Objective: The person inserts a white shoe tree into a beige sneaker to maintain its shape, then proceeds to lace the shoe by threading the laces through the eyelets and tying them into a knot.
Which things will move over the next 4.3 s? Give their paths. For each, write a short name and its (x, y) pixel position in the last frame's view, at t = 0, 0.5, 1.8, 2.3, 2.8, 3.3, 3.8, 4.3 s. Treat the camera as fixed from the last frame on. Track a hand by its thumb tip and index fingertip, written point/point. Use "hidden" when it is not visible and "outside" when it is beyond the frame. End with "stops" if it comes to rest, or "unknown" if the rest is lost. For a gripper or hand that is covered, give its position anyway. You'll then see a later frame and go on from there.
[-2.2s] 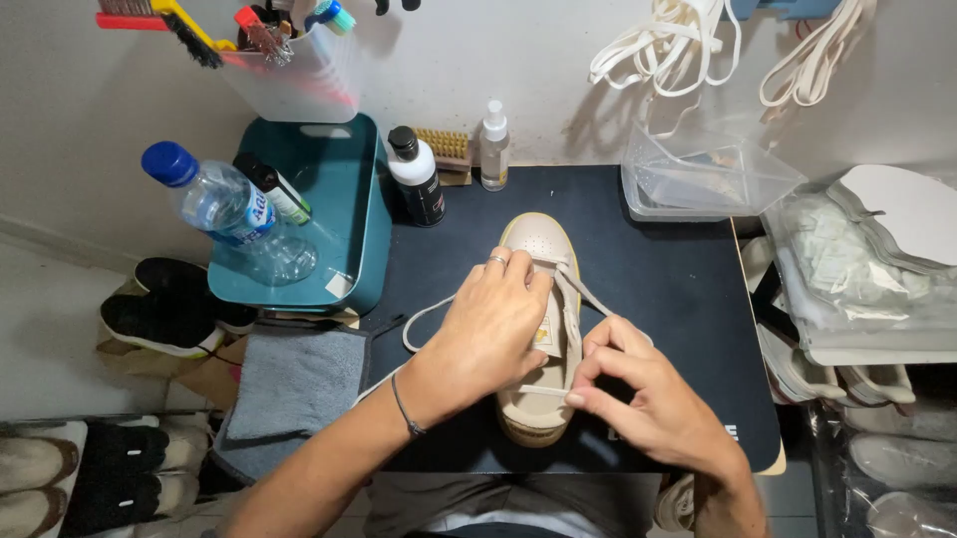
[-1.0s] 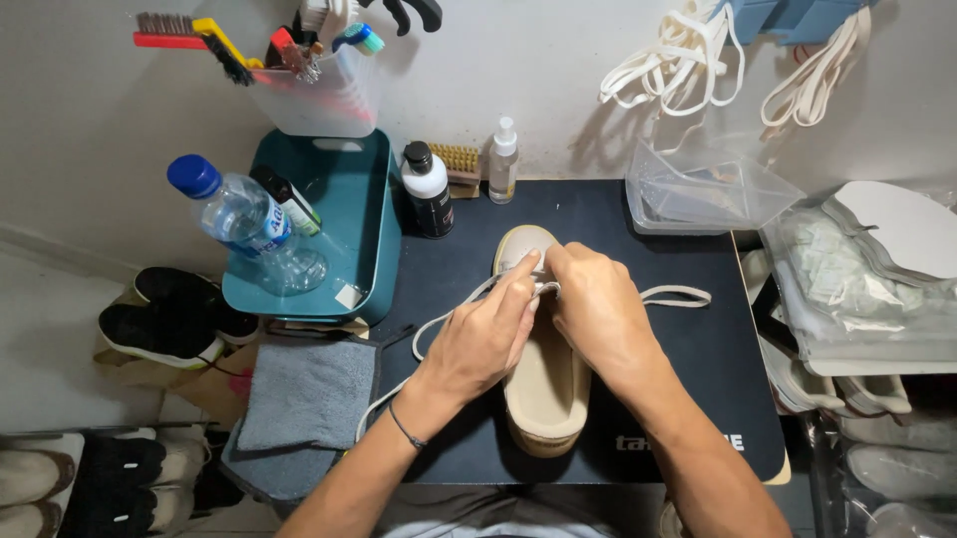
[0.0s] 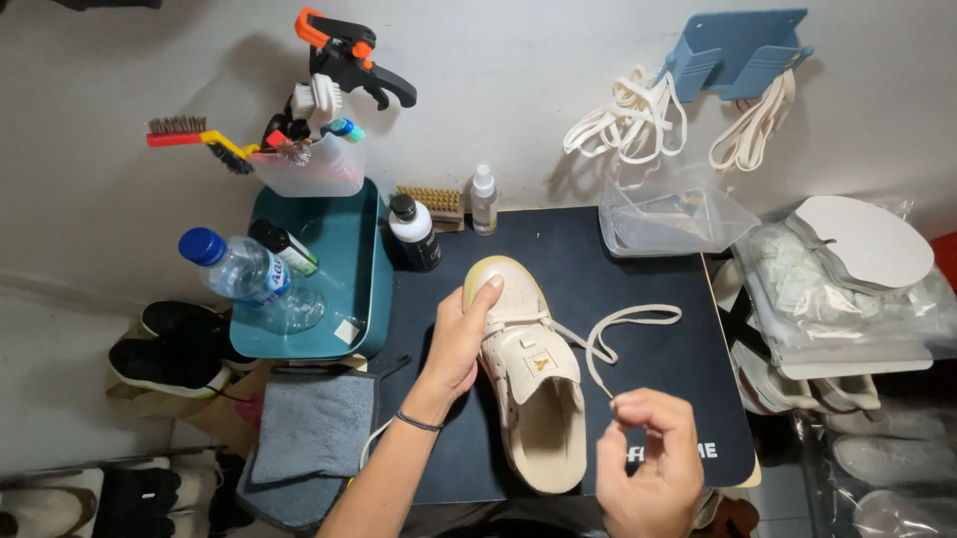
beige shoelace: (601, 329) (603, 317) (603, 317) (603, 317) (603, 317) (603, 317) (603, 317) (627, 310)
left hand: (498, 280)/(510, 285) (504, 278)/(510, 284) (485, 257)/(490, 246) (484, 266)/(491, 254) (489, 263)/(495, 255) (509, 285)/(506, 262) (503, 322)/(503, 326) (591, 330)/(588, 330)
right hand: (604, 417)/(606, 410) (632, 335)/(533, 306) (567, 364)/(528, 318) (520, 368)/(526, 327) (530, 371)/(513, 328) (563, 329)/(530, 300) (580, 376)/(556, 362) (605, 346)/(608, 354)

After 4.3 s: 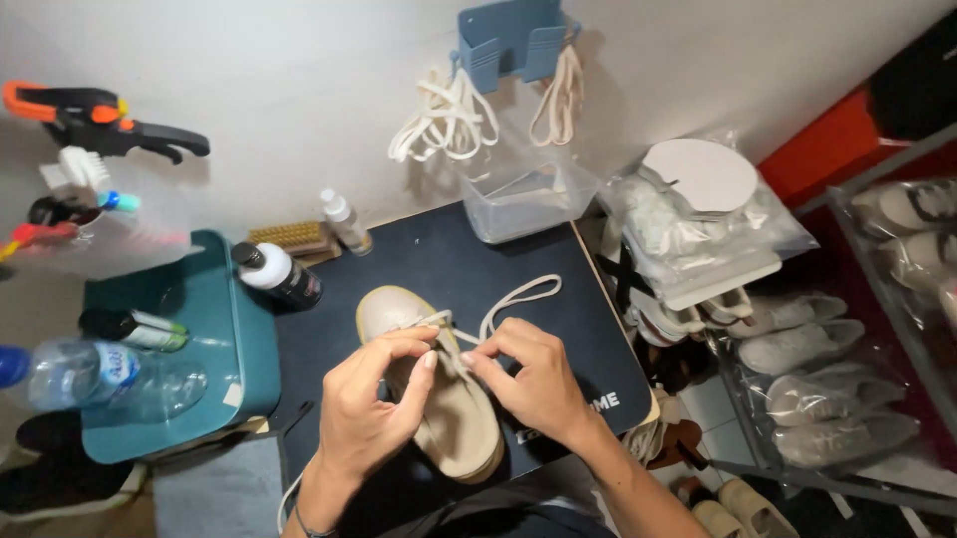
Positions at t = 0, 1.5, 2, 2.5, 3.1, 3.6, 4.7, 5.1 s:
beige sneaker: (434, 383) (452, 394) stops
beige shoelace: (496, 309) (500, 349) stops
white cardboard shoe tree insert: hidden hidden hidden hidden hidden (669, 219) (485, 293) (487, 283)
white cardboard shoe tree insert: (700, 173) (713, 158) (713, 159) (712, 157) (721, 155) (679, 225) (494, 298) (497, 290)
left hand: (433, 354)/(430, 354) (637, 280)/(631, 277) (635, 282)/(628, 280) (626, 284)/(622, 281) (644, 269)/(634, 263) (634, 178)/(643, 210) (433, 321)/(466, 314) (395, 306)/(456, 286)
right hand: (470, 356)/(474, 363) (705, 191)/(706, 198) (687, 203)/(695, 193) (685, 198)/(699, 186) (705, 180)/(708, 180) (705, 267)/(700, 270) (540, 304)/(567, 288) (553, 304)/(564, 294)

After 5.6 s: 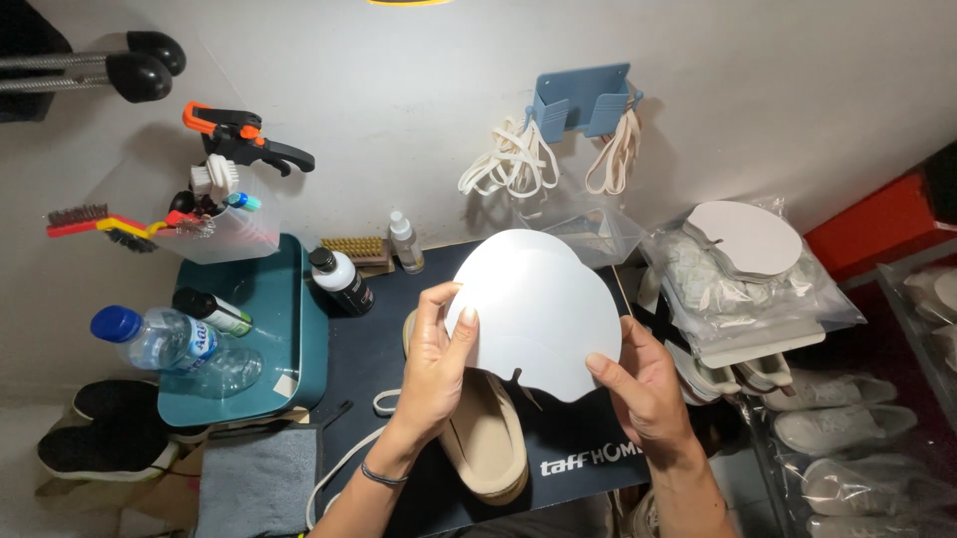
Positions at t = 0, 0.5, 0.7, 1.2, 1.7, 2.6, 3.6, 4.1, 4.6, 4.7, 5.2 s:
white cardboard shoe tree insert: (516, 302) (521, 306) (515, 299) (526, 299) (504, 291) (460, 274) (440, 262) (442, 260) (452, 255) stops
white cardboard shoe tree insert: (544, 320) (762, 239) (776, 226) (760, 222) (744, 234) stops
left hand: (470, 312)/(468, 291) (450, 292)/(451, 313) (441, 292)/(452, 312) (455, 289)/(462, 305) (424, 291)/(443, 303) (431, 296)/(442, 277) (425, 234)/(434, 225) (425, 222)/(434, 217) (432, 219)/(444, 205) (430, 221)/(438, 209) (426, 223)/(435, 210)
right hand: (593, 359)/(591, 328) (799, 271)/(813, 267) (803, 250)/(811, 242) (741, 242)/(751, 236) (753, 235)/(770, 229) (459, 339)/(443, 341) (457, 217)/(454, 207) (449, 217)/(449, 214) (463, 208)/(463, 213) (458, 218)/(461, 215) (449, 231)/(462, 226)

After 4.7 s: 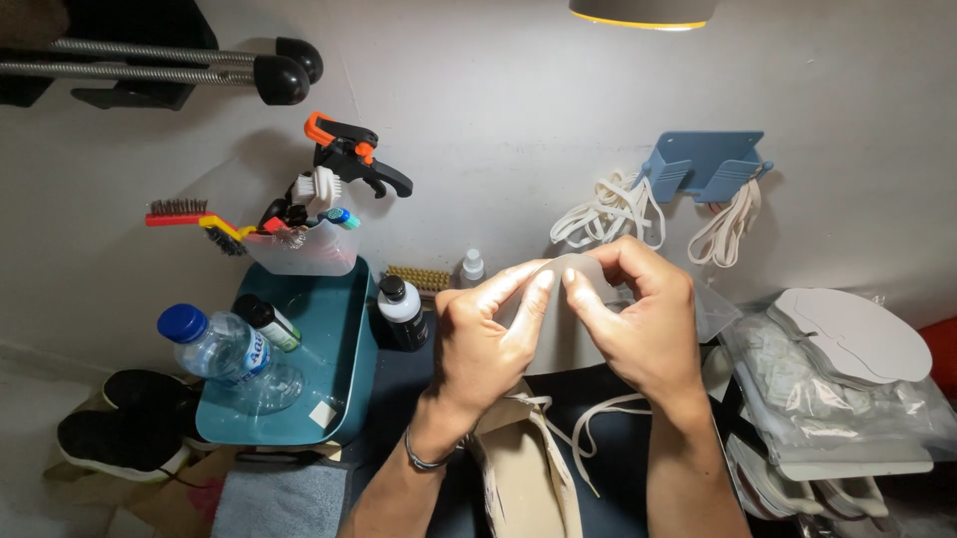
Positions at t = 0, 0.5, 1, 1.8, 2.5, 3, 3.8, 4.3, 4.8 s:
white cardboard shoe tree insert: (559, 317) (555, 315) (543, 307) (551, 287) (545, 282) (539, 280) (542, 264) (540, 255) (536, 254)
left hand: (547, 274)/(560, 262) (543, 276)/(556, 263) (535, 290)/(550, 305) (530, 283)/(548, 250) (525, 283)/(547, 250) (518, 288)/(534, 295) (504, 285)/(520, 284) (506, 293)/(513, 303) (508, 291)/(511, 310)
right hand: (568, 274)/(572, 271) (552, 286)/(568, 283) (564, 272)/(577, 266) (560, 271)/(578, 256) (542, 275)/(559, 257) (544, 276)/(563, 261) (545, 285)/(560, 261) (551, 281)/(568, 257) (538, 292)/(557, 261)

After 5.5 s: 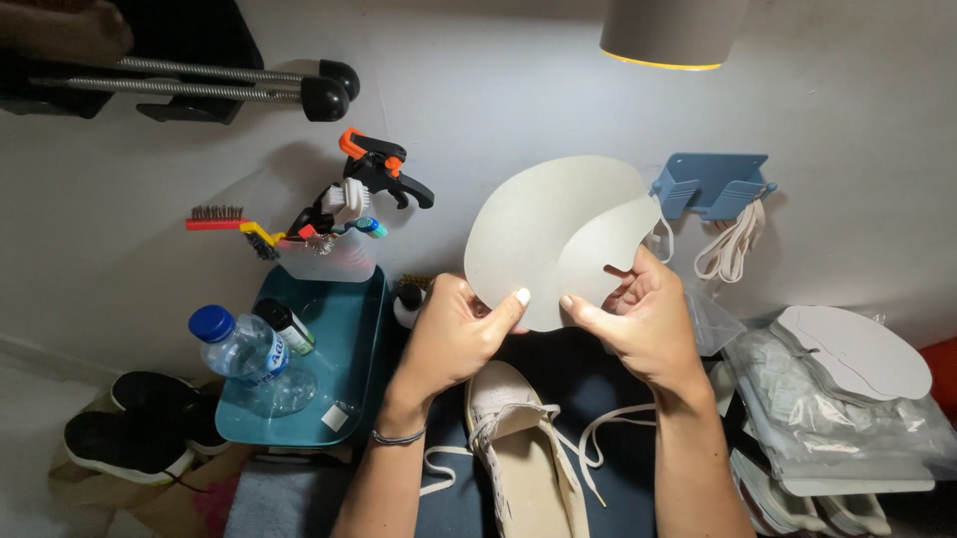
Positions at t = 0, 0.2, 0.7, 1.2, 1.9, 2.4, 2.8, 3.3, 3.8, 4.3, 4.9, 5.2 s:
white cardboard shoe tree insert: (556, 242) (561, 240) (551, 236) (576, 273) (553, 333) (558, 441) (553, 480) (515, 485) (545, 415) (542, 404) (550, 399) (568, 422)
left hand: (526, 296)/(536, 304) (530, 296)/(535, 309) (520, 287)/(530, 293) (461, 252)/(497, 227) (492, 291)/(575, 279) (508, 420)/(511, 379) (511, 444)/(505, 385) (397, 435)/(474, 376) (452, 421)/(475, 388) (499, 417)/(523, 389) (534, 406)/(547, 416) (517, 408)/(492, 344)
right hand: (563, 301)/(583, 265) (559, 296)/(585, 261) (559, 301)/(590, 272) (615, 292)/(603, 289) (625, 381)/(626, 352) (615, 476)/(620, 431) (618, 464)/(606, 449) (559, 488)/(556, 480) (587, 439)/(587, 429) (596, 420)/(608, 371) (589, 419)/(616, 367) (609, 436)/(643, 358)

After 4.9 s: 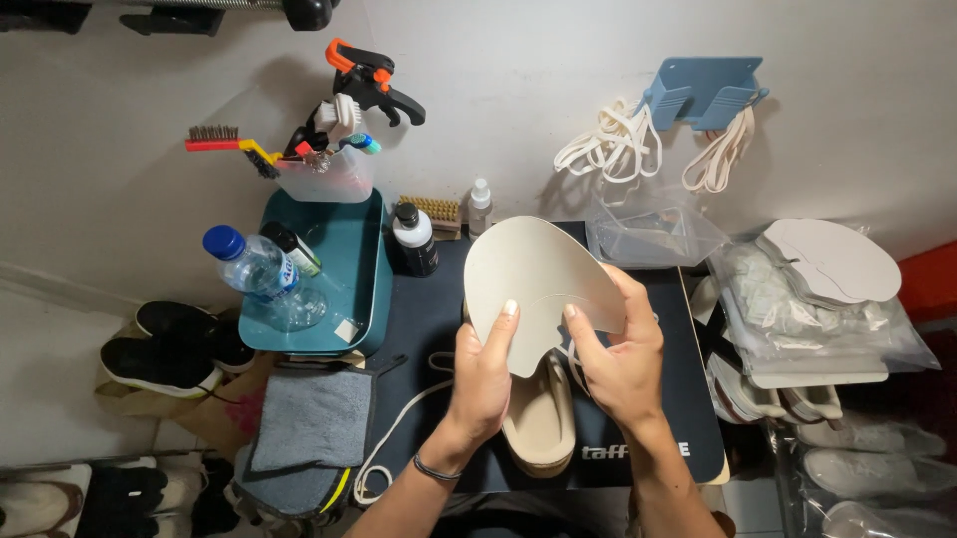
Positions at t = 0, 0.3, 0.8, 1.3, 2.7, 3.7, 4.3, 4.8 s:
white cardboard shoe tree insert: (538, 291) (553, 310) (543, 336) (548, 355) (561, 335) (574, 328) (578, 322) (576, 315)
left hand: (523, 296)/(535, 305) (508, 297)/(485, 244) (531, 325)/(527, 344) (538, 308)/(559, 291) (543, 339)/(555, 288) (552, 348)/(574, 306) (535, 347)/(558, 296) (534, 346)/(554, 314)
right hand: (574, 310)/(599, 263) (590, 322)/(624, 254) (557, 309)/(562, 307) (558, 305)/(557, 309) (569, 311)/(572, 321) (583, 309)/(601, 303) (576, 321)/(580, 307) (571, 315)/(594, 299)

